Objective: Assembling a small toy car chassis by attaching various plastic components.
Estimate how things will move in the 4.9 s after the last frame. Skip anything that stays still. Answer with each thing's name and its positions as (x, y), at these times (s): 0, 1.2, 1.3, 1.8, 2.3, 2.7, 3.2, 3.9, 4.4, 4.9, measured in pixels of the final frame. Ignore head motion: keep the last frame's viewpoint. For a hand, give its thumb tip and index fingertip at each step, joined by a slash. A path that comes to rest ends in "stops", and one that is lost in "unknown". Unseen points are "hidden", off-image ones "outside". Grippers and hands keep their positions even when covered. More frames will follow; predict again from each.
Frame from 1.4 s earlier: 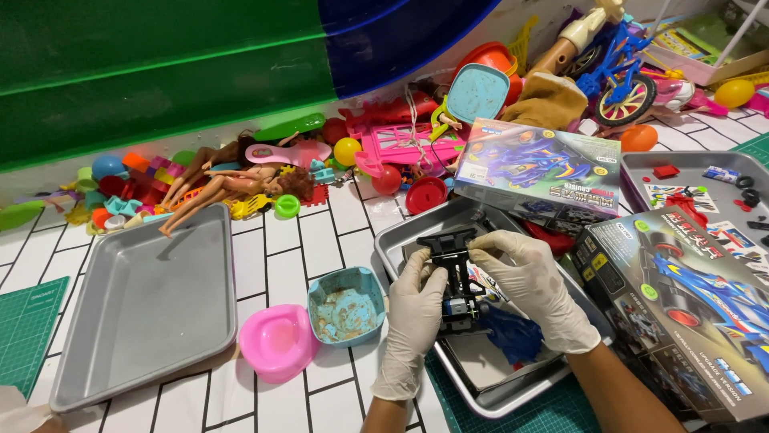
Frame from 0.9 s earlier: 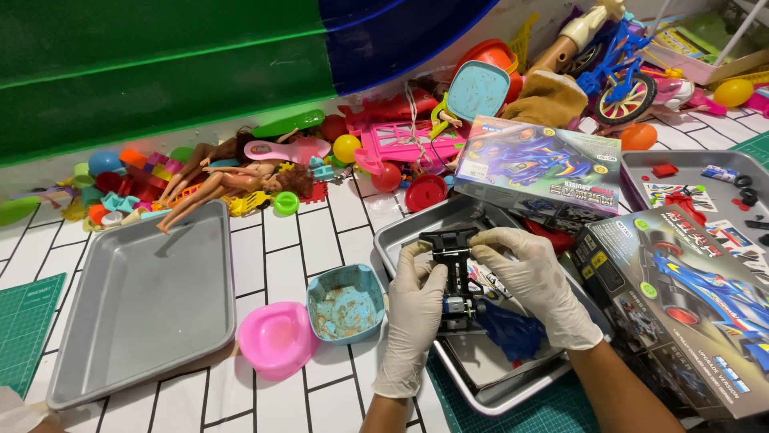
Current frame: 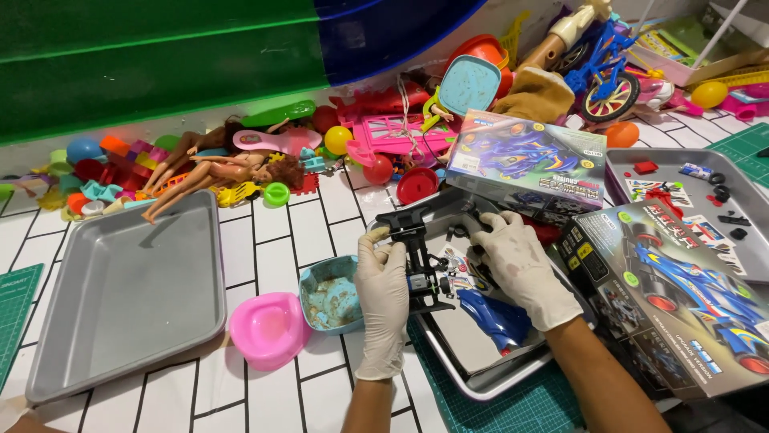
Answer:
black toy car chassis: (417, 260) (438, 270) (442, 272) (446, 273) (444, 272) (445, 272) (448, 270) (416, 258) (416, 256) (410, 252)
left hand: (398, 248)/(391, 236) (421, 254)/(416, 237) (427, 255)/(422, 238) (432, 258)/(427, 241) (429, 256)/(425, 241) (429, 255)/(424, 241) (430, 256)/(425, 240) (401, 250)/(389, 239) (397, 249)/(390, 238) (396, 246)/(381, 235)
right hand: (489, 255)/(477, 243) (472, 236)/(466, 226) (472, 247)/(463, 229) (471, 243)/(466, 230) (468, 243)/(466, 226) (464, 247)/(464, 234) (469, 243)/(471, 228) (444, 266)/(436, 252) (436, 242)/(435, 229) (448, 234)/(443, 220)

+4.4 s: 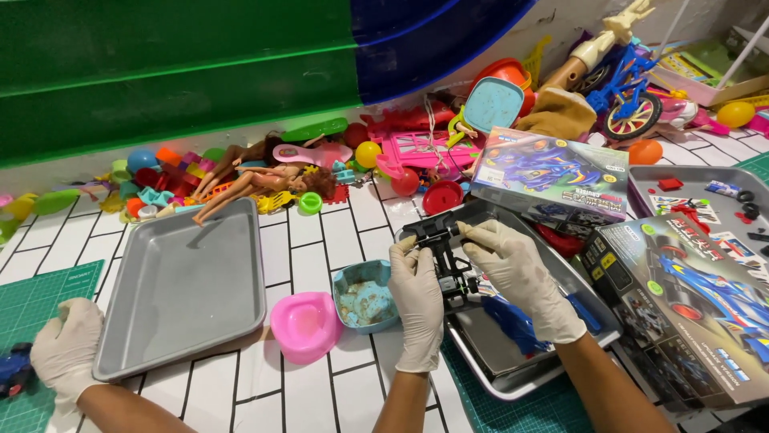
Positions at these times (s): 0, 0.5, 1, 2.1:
black toy car chassis: (443, 260) (437, 257) (414, 247) (488, 266)
left hand: (425, 253)/(419, 243) (424, 251)/(410, 240) (404, 244)/(380, 238) (508, 288)/(496, 255)
right hand: (463, 248)/(461, 236) (474, 240)/(469, 227) (467, 259)/(459, 263) (505, 220)/(499, 219)

